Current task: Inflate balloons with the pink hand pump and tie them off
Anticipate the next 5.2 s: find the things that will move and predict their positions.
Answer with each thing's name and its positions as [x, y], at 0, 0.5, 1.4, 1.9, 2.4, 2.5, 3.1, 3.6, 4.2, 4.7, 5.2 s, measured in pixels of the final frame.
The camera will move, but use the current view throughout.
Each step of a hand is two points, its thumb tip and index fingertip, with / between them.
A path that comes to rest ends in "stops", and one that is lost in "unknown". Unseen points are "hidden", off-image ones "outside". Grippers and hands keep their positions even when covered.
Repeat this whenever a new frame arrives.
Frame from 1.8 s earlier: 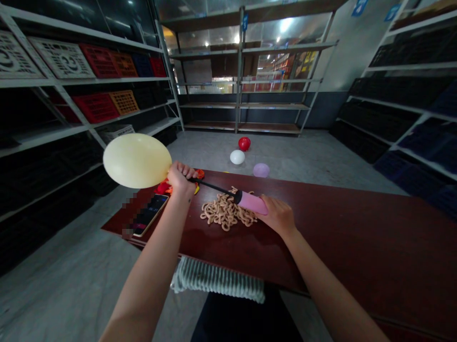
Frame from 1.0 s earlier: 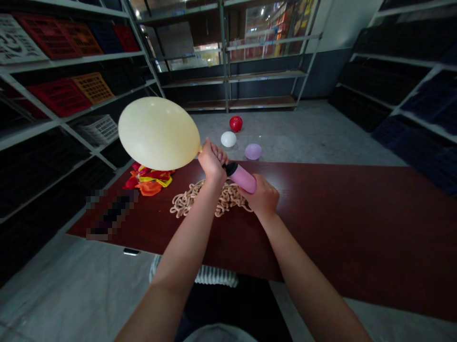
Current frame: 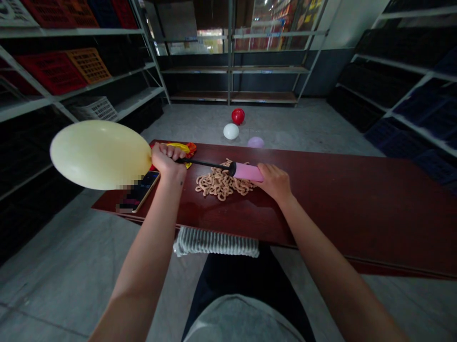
pale yellow balloon: [101, 155] [144, 135] [151, 142] [99, 178] [160, 142] [175, 127] [210, 106] [171, 118] [161, 115] [177, 112] [162, 114]
pink hand pump: [243, 171] [261, 159] [253, 164] [244, 170] [261, 162] [263, 160] [258, 154] [270, 138] [273, 124] [255, 125] [255, 121]
left hand: [162, 142]/[164, 154] [192, 128]/[198, 141] [204, 135]/[209, 150] [160, 150]/[163, 164] [202, 131]/[207, 145] [216, 129]/[222, 142] [236, 119]/[235, 129] [200, 107]/[205, 119] [195, 106]/[198, 118] [213, 103]/[215, 117] [200, 99]/[204, 114]
right hand: [252, 178]/[258, 168] [267, 167]/[273, 158] [261, 171]/[264, 161] [259, 175]/[259, 164] [270, 170]/[276, 159] [271, 169]/[277, 159] [264, 165]/[263, 161] [283, 153]/[283, 148] [292, 138]/[293, 134] [272, 133]/[276, 126] [268, 129]/[270, 114]

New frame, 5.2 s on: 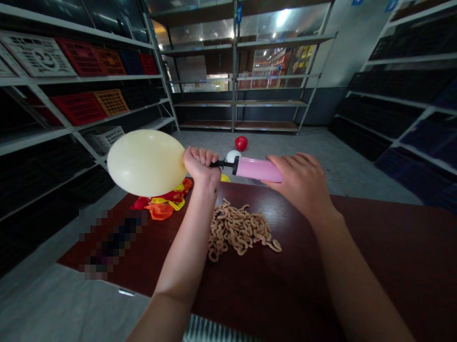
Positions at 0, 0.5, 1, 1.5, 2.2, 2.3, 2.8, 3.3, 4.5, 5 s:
pale yellow balloon: [147, 163] [122, 166] [150, 165] [150, 159] [124, 166] [115, 167] [128, 168] [151, 161] [111, 170] [157, 165]
pink hand pump: [251, 168] [275, 163] [272, 166] [253, 172] [268, 168] [274, 168] [279, 167] [252, 173] [276, 169] [257, 177]
left hand: [192, 145]/[195, 161] [167, 143]/[167, 161] [186, 147]/[188, 162] [200, 143]/[203, 163] [177, 143]/[177, 161] [173, 143]/[173, 161] [180, 139]/[182, 161] [202, 142]/[204, 163] [172, 140]/[177, 162] [208, 148]/[214, 166]
right hand: [267, 177]/[268, 161] [298, 167]/[298, 153] [293, 168]/[297, 161] [272, 176]/[275, 172] [283, 174]/[289, 164] [287, 173]/[294, 165] [295, 175]/[302, 166] [267, 181]/[272, 174] [291, 178]/[298, 170] [268, 185]/[275, 179]

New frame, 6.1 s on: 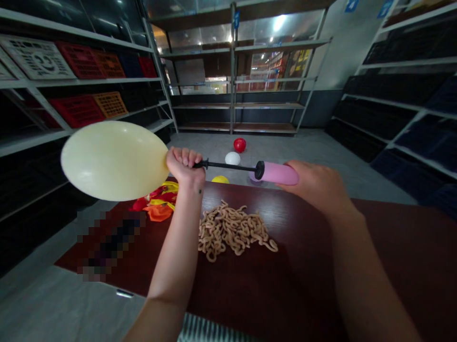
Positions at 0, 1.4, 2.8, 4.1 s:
pale yellow balloon: [115, 161] [113, 154] [136, 170] [101, 184]
pink hand pump: [270, 172] [258, 172] [252, 175] [275, 172]
left hand: [176, 146]/[177, 163] [181, 144]/[183, 163] [200, 149]/[204, 167] [171, 143]/[176, 165]
right hand: [282, 180]/[286, 171] [269, 181]/[273, 167] [264, 182]/[266, 168] [287, 180]/[293, 168]

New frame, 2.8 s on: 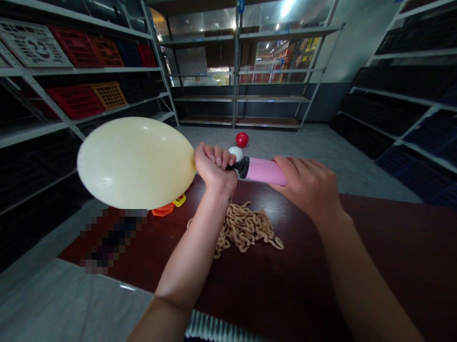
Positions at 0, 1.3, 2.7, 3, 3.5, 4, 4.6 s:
pale yellow balloon: [136, 163] [99, 177] [99, 174] [88, 168] [136, 168] [178, 159] outside
pink hand pump: [260, 170] [286, 168] [288, 165] [290, 167] [260, 174] [257, 200] [225, 219]
left hand: [205, 141]/[209, 161] [174, 134]/[180, 159] [172, 136]/[178, 156] [175, 135]/[188, 158] [209, 142]/[217, 164] [222, 164]/[222, 175] [165, 112]/[161, 128]
right hand: [272, 178]/[274, 164] [297, 176]/[304, 163] [296, 175]/[299, 163] [299, 175]/[302, 166] [268, 180]/[269, 172] [259, 208]/[259, 202] [226, 231]/[234, 215]

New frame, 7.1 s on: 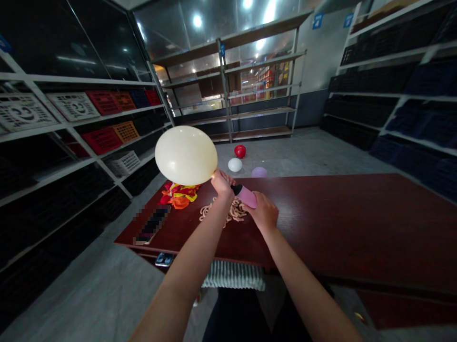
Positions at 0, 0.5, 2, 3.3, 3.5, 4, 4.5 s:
pale yellow balloon: [186, 156] [156, 179] [179, 186] [165, 156] [189, 153] [160, 190] [111, 182]
pink hand pump: [245, 196] [237, 198] [249, 195] [258, 190] [259, 190] [246, 198] [243, 198]
left hand: [222, 168]/[222, 178] [206, 177]/[203, 185] [222, 178]/[223, 188] [222, 156]/[229, 171] [234, 164]/[237, 178] [208, 181]/[207, 190] [179, 169]/[180, 181]
right hand: [247, 203]/[252, 194] [246, 204]/[246, 194] [256, 200]/[260, 195] [258, 198]/[264, 192] [259, 197]/[266, 191] [252, 205]/[255, 195] [250, 205]/[252, 194]

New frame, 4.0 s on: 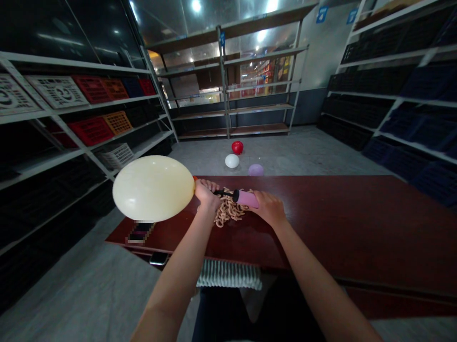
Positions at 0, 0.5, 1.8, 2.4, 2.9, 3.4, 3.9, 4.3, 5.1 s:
pale yellow balloon: [154, 188] [97, 180] [165, 182] [97, 177] [179, 167] [186, 166] [106, 177] [66, 181] [196, 150]
pink hand pump: [244, 198] [241, 198] [245, 196] [242, 196] [257, 190] [260, 190] [249, 197] [247, 198] [260, 192]
left hand: [205, 179]/[204, 188] [175, 166]/[176, 179] [212, 177]/[211, 185] [173, 166]/[174, 179] [219, 164]/[224, 176] [229, 166]/[234, 179] [191, 171]/[196, 187] [171, 169]/[174, 189] [233, 163]/[237, 177]
right hand: [250, 205]/[253, 194] [247, 205]/[250, 194] [252, 202]/[256, 195] [252, 201]/[257, 193] [260, 196]/[267, 189] [260, 196]/[266, 188] [255, 202]/[259, 191] [256, 201]/[257, 192] [259, 196]/[267, 191]

